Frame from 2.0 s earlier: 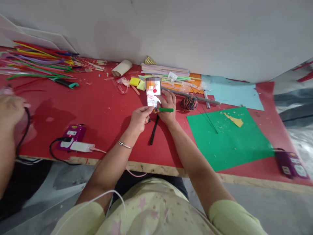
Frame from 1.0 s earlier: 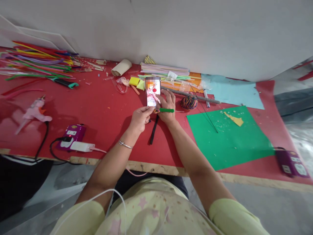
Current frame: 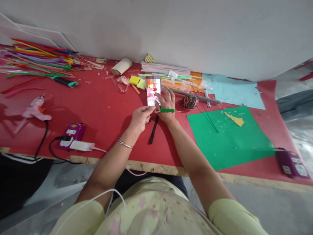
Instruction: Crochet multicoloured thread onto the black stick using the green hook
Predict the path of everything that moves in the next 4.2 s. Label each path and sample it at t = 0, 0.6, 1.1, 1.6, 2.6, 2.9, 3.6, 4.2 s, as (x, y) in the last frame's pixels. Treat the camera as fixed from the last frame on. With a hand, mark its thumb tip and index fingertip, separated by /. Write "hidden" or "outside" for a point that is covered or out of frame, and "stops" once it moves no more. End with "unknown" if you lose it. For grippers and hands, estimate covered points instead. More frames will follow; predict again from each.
left hand: (156, 107)/(154, 109) (157, 107)/(154, 109) (156, 107)/(153, 108) (156, 107)/(155, 105) (158, 110)/(156, 104) (157, 111)/(156, 106) (157, 108)/(153, 99) (158, 109)/(156, 102)
right hand: (157, 101)/(155, 94) (157, 101)/(155, 93) (158, 100)/(156, 94) (165, 107)/(160, 107) (172, 105)/(166, 107) (172, 104)/(166, 109) (167, 107)/(164, 105) (172, 104)/(163, 108)

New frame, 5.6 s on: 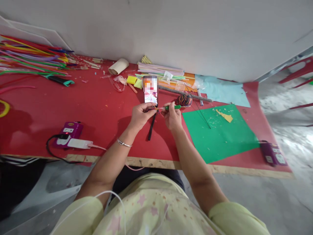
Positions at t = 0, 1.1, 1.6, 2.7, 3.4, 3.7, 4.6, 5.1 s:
green crochet hook: (173, 108) (166, 117) (166, 113) (168, 115) (169, 117) (170, 114) (169, 112) (168, 112)
left hand: (158, 111)/(156, 104) (155, 108)/(153, 102) (154, 109)/(152, 102) (154, 110)/(154, 100) (151, 111)/(152, 104) (151, 112)/(153, 105) (155, 109)/(154, 101) (156, 109)/(153, 101)
right hand: (172, 101)/(166, 106) (159, 112)/(156, 108) (162, 108)/(159, 107) (161, 112)/(158, 109) (160, 115)/(157, 114) (164, 112)/(160, 111) (163, 107)/(162, 107) (162, 107)/(162, 106)

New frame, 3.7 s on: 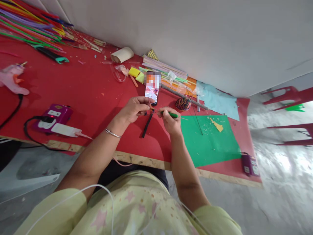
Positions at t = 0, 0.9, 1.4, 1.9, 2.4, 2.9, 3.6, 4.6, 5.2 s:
right hand: (163, 111)/(160, 110) (163, 106)/(162, 106) (163, 106)/(162, 105) (162, 107)/(161, 105) (161, 106)/(161, 105) (162, 106)/(160, 106) (162, 109)/(160, 107) (156, 113)/(154, 110) (158, 112)/(157, 110)

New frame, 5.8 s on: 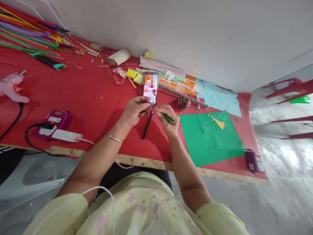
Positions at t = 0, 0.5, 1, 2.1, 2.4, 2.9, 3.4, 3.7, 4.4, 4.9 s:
green crochet hook: (167, 117) (167, 118) (169, 116) (163, 119) (162, 121) (159, 123) (167, 115) (169, 116) stops

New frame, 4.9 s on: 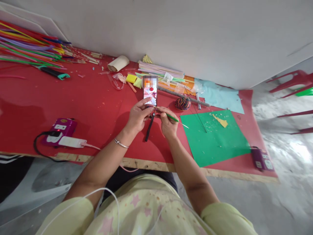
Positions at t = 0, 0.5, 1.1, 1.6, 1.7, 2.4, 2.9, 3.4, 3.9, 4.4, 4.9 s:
green crochet hook: (172, 117) (172, 118) (174, 118) (172, 113) (173, 113) (172, 115) (170, 116) (167, 116) (157, 106) (157, 108) (159, 108)
multicoloured thread strand: (155, 110) (154, 110) (153, 111) (152, 109) (152, 110) (153, 111) (155, 111) (155, 111) (144, 103) (145, 105) (147, 107)
left hand: (155, 109)/(151, 99) (154, 109)/(151, 100) (153, 110)/(152, 101) (153, 111)/(151, 98) (153, 111)/(152, 98) (154, 111)/(153, 100) (159, 113)/(156, 101) (158, 111)/(155, 102) (146, 102)/(143, 92) (147, 103)/(143, 94) (150, 104)/(145, 96)
right hand: (161, 114)/(159, 110) (162, 114)/(159, 110) (162, 115)/(160, 113) (162, 111)/(160, 110) (162, 112)/(160, 111) (163, 113)/(160, 113) (161, 111)/(158, 112) (158, 112)/(156, 111) (153, 104)/(152, 96) (156, 106)/(155, 99) (152, 107)/(151, 105)

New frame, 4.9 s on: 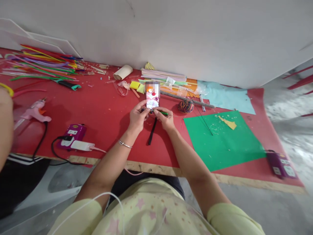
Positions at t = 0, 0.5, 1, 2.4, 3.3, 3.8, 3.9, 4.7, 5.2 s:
right hand: (155, 111)/(153, 109) (156, 109)/(153, 109) (155, 109)/(153, 109) (153, 113)/(152, 110) (157, 116)/(152, 103) (155, 113)/(156, 104) (156, 113)/(156, 105) (156, 112)/(159, 98) (154, 113)/(158, 101)

